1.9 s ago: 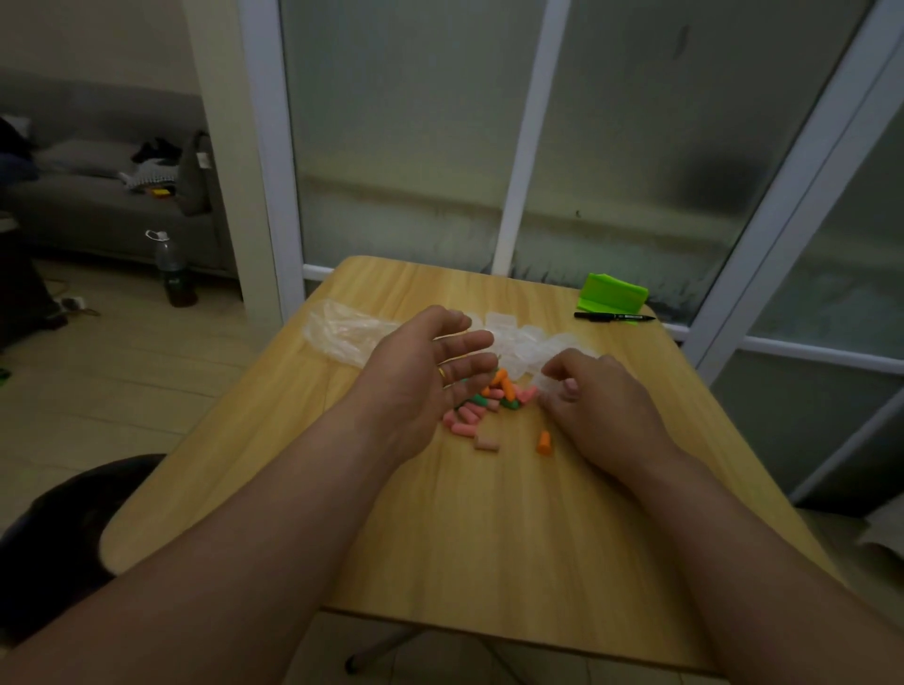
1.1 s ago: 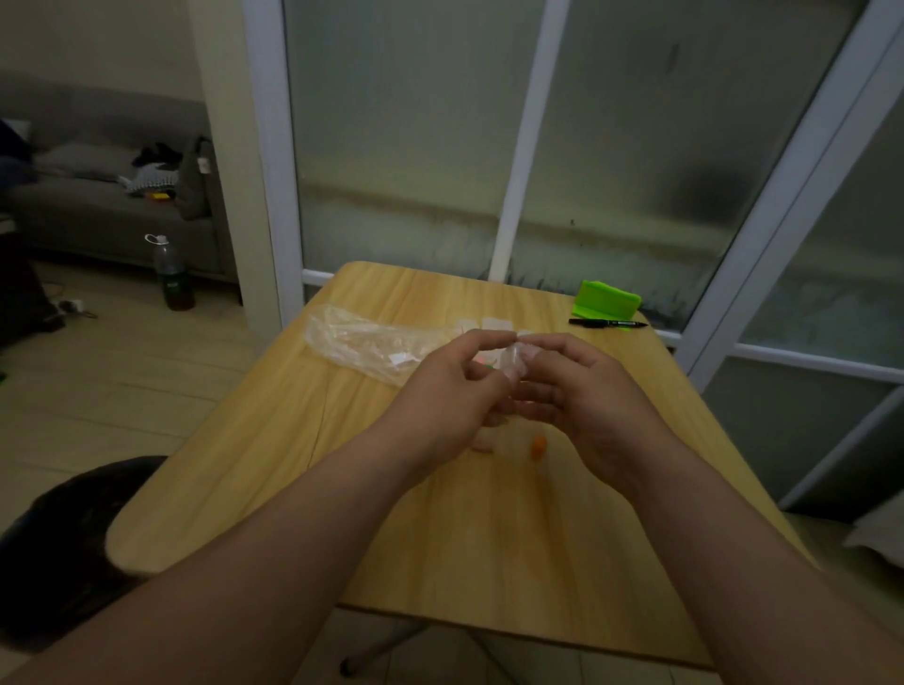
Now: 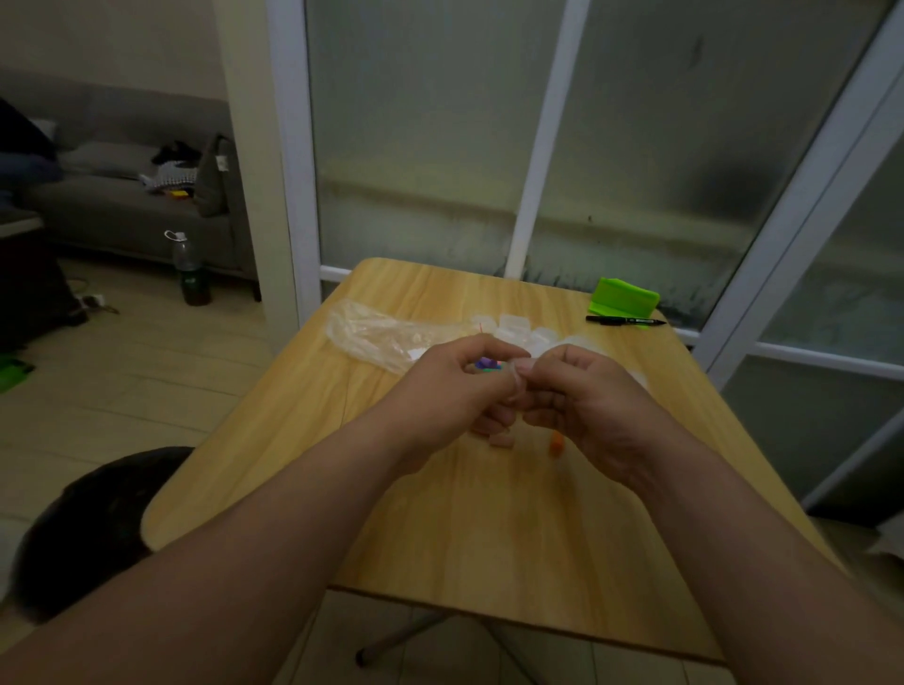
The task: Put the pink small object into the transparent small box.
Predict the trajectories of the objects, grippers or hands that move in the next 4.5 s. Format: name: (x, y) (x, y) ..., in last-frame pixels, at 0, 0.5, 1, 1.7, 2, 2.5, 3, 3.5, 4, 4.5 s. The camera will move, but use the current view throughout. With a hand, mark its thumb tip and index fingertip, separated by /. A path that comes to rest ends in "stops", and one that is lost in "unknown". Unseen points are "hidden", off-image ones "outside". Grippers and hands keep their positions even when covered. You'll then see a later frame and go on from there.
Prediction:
small transparent hinged box: (514, 376) (513, 376) (514, 378) (419, 354) (426, 357) (446, 365) (465, 368) (463, 361) (412, 351) (418, 356)
pink foam earplug: (476, 425) (476, 425) (476, 425) (476, 425) (468, 422) (485, 394) (483, 363) (454, 385) (413, 367) (420, 373)
left hand: (521, 379)/(530, 368) (493, 369)/(514, 360) (501, 402)/(521, 375) (413, 321)/(449, 341) (417, 321)/(457, 343) (443, 336)/(473, 355) (462, 340)/(492, 354) (459, 335)/(503, 351) (399, 319)/(437, 337) (410, 323)/(443, 342)
right hand: (516, 368)/(528, 376) (521, 367)/(524, 369) (540, 347)/(522, 355) (477, 413)/(487, 412) (472, 420)/(485, 427) (496, 389)/(502, 396) (493, 364)/(493, 364) (460, 379)/(453, 375) (472, 409)/(478, 408) (470, 400)/(481, 405)

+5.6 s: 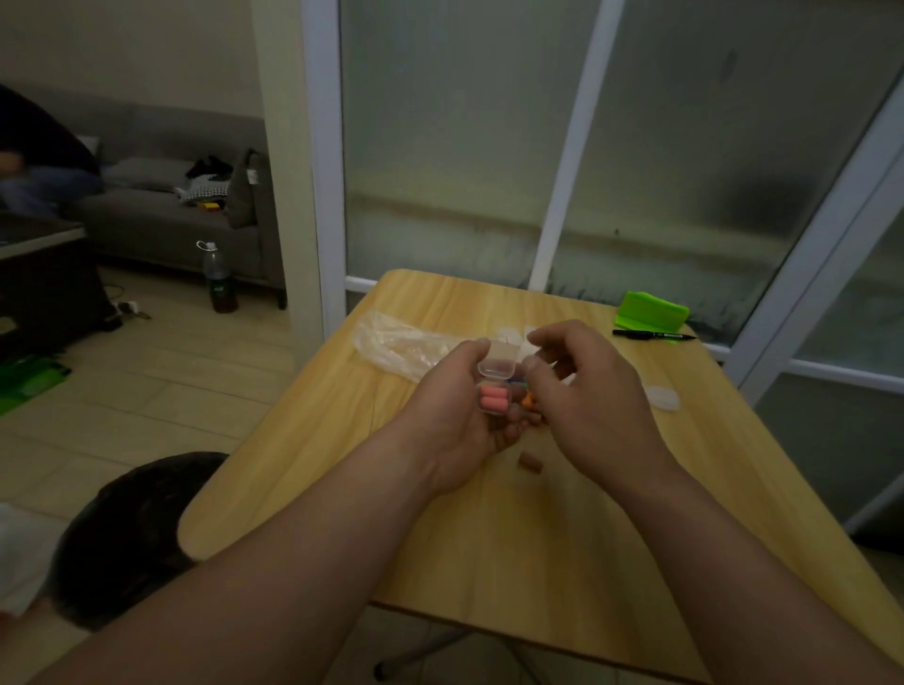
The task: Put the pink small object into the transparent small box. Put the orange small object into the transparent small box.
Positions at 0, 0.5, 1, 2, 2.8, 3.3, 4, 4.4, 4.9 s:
small transparent hinged box: (496, 384) (486, 388) (531, 386) (602, 384) (585, 400) (585, 400) (585, 400) hidden hidden
small transparent hinged box: (662, 398) (662, 398) (662, 398) hidden hidden (666, 399) (647, 401) (560, 383) (562, 394)
left hand: (489, 344)/(532, 369) (493, 360)/(535, 376) (493, 404)/(526, 390) (494, 350)/(501, 354) (496, 350)/(505, 355) (532, 352)/(541, 357) (541, 377)/(548, 374) (556, 378)/(565, 399) (564, 385)/(565, 375)
right hand: (533, 358)/(526, 340) (482, 389)/(498, 382) (478, 421)/(474, 372) (596, 392)/(608, 368) (603, 390)/(598, 376) (668, 414)/(659, 381) (632, 403)/(634, 395) (550, 390)/(550, 361) (568, 381)/(558, 384)

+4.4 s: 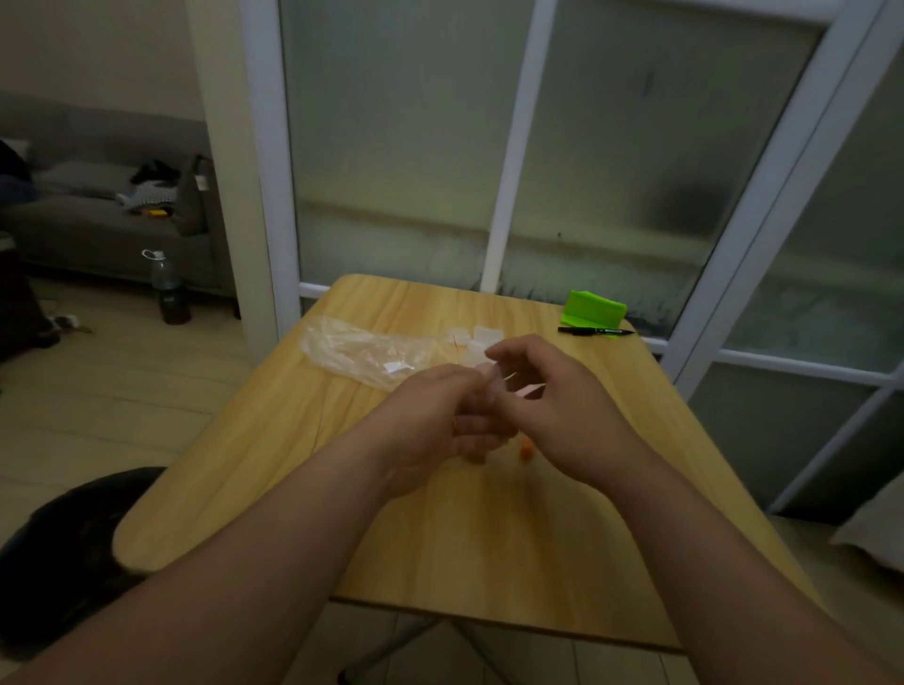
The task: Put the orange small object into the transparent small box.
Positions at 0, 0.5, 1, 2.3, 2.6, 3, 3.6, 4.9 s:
small transparent hinged box: (490, 374) (492, 385) (490, 391) (474, 401) (480, 390) (482, 400) (465, 398) (393, 384)
left hand: (491, 371)/(504, 391) (498, 377)/(501, 368) (497, 394)/(503, 377) (484, 402)/(490, 390) (488, 390)/(492, 378) (492, 402)/(493, 387) (460, 394)/(464, 391) (394, 350)/(427, 366)
right hand: (486, 383)/(487, 355) (504, 374)/(497, 378) (489, 381)/(493, 386) (477, 388)/(489, 394) (497, 375)/(487, 390) (481, 395)/(492, 397) (477, 393)/(477, 388) (460, 406)/(478, 422)

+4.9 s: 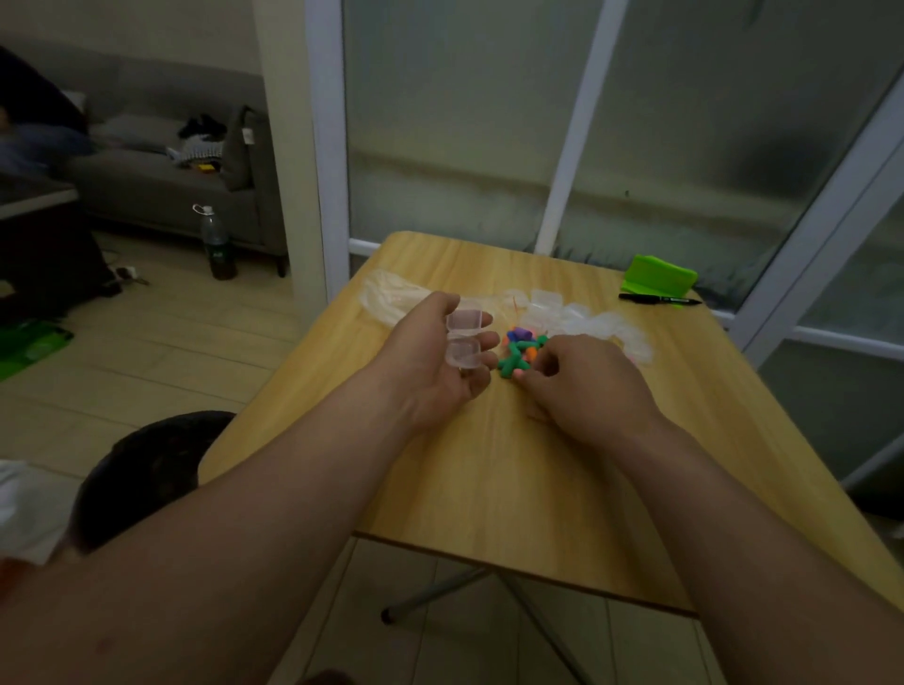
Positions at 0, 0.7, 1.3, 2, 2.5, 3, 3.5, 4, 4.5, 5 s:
small transparent hinged box: (463, 340) (499, 350) (466, 332) (462, 325) (482, 338) (511, 355) (512, 352) (496, 358) (518, 348) (557, 353)
pink foam earplug: (518, 374) (495, 370) (468, 350) (461, 346) (483, 358) (510, 375) (511, 373) hidden hidden hidden
pink foam earplug: hidden hidden (521, 379) (518, 377) (543, 347) (514, 359) (512, 360) hidden hidden hidden
left hand: (460, 306)/(492, 325) (498, 316)/(528, 331) (461, 297)/(493, 309) (454, 291)/(488, 305) (478, 303)/(512, 320) (512, 317)/(543, 338) (508, 313)/(543, 337) (492, 291)/(538, 335) (533, 356)/(543, 340) (569, 356)/(589, 351)
right hand: (523, 369)/(541, 386) (495, 366)/(497, 365) (533, 385)/(531, 384) (525, 372)/(539, 383) (544, 345)/(545, 343) (526, 354)/(516, 352) (559, 329)/(543, 318) (496, 362)/(505, 357) (522, 368)/(535, 307) (565, 366)/(562, 335)

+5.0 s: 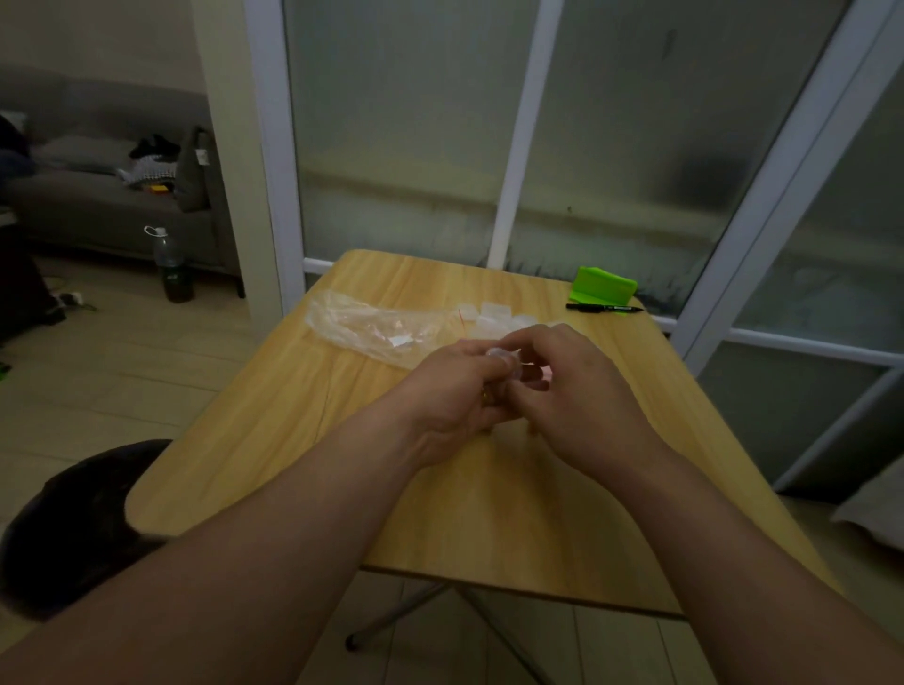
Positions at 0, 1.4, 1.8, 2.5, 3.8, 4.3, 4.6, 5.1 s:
small transparent hinged box: (503, 364) (561, 374) hidden hidden hidden hidden hidden hidden
small transparent hinged box: hidden hidden (551, 334) (503, 346) (467, 367) stops
left hand: (510, 367)/(529, 361) (461, 289)/(476, 289) (448, 285)/(463, 286) (514, 343)/(511, 326) (464, 355)/(476, 367) (479, 371)/(481, 353) (477, 381)/(482, 357) (474, 378)/(481, 361)
right hand: (505, 376)/(502, 347) (564, 349)/(560, 314) (547, 343)/(538, 321) (521, 315)/(492, 350) (462, 375)/(464, 343) (482, 353)/(485, 364) (476, 355)/(483, 367) (474, 360)/(483, 366)

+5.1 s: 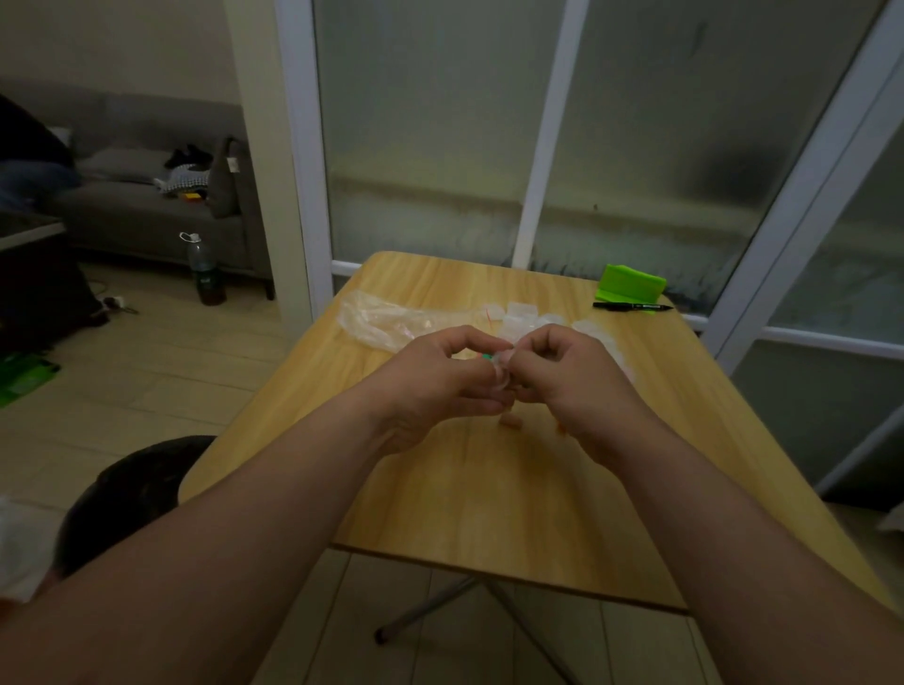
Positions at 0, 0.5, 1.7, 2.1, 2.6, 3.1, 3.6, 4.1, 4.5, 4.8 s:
small transparent hinged box: (501, 369) (497, 353) (444, 359) (434, 364) (452, 367) (473, 368) (477, 364) (474, 357) (485, 363) (485, 363)
pink foam earplug: (546, 383) (546, 383) (546, 383) (546, 383) (546, 381) (542, 352) (472, 383) (475, 378) (484, 384) (484, 384)
left hand: (503, 376)/(509, 360) (492, 361)/(500, 340) (430, 321)/(469, 342) (429, 326)/(462, 351) (447, 332)/(479, 352) (465, 330)/(500, 355) (472, 326)/(511, 349) (467, 320)/(505, 344) (478, 322)/(514, 350) (480, 323)/(517, 351)
right hand: (503, 359)/(512, 365) (517, 345)/(515, 349) (556, 343)/(547, 347) (565, 366)/(555, 357) (541, 377)/(546, 378) (548, 356)/(548, 350) (474, 384)/(478, 381) (590, 360)/(577, 353) (554, 375)/(540, 370) (561, 376)/(551, 378)

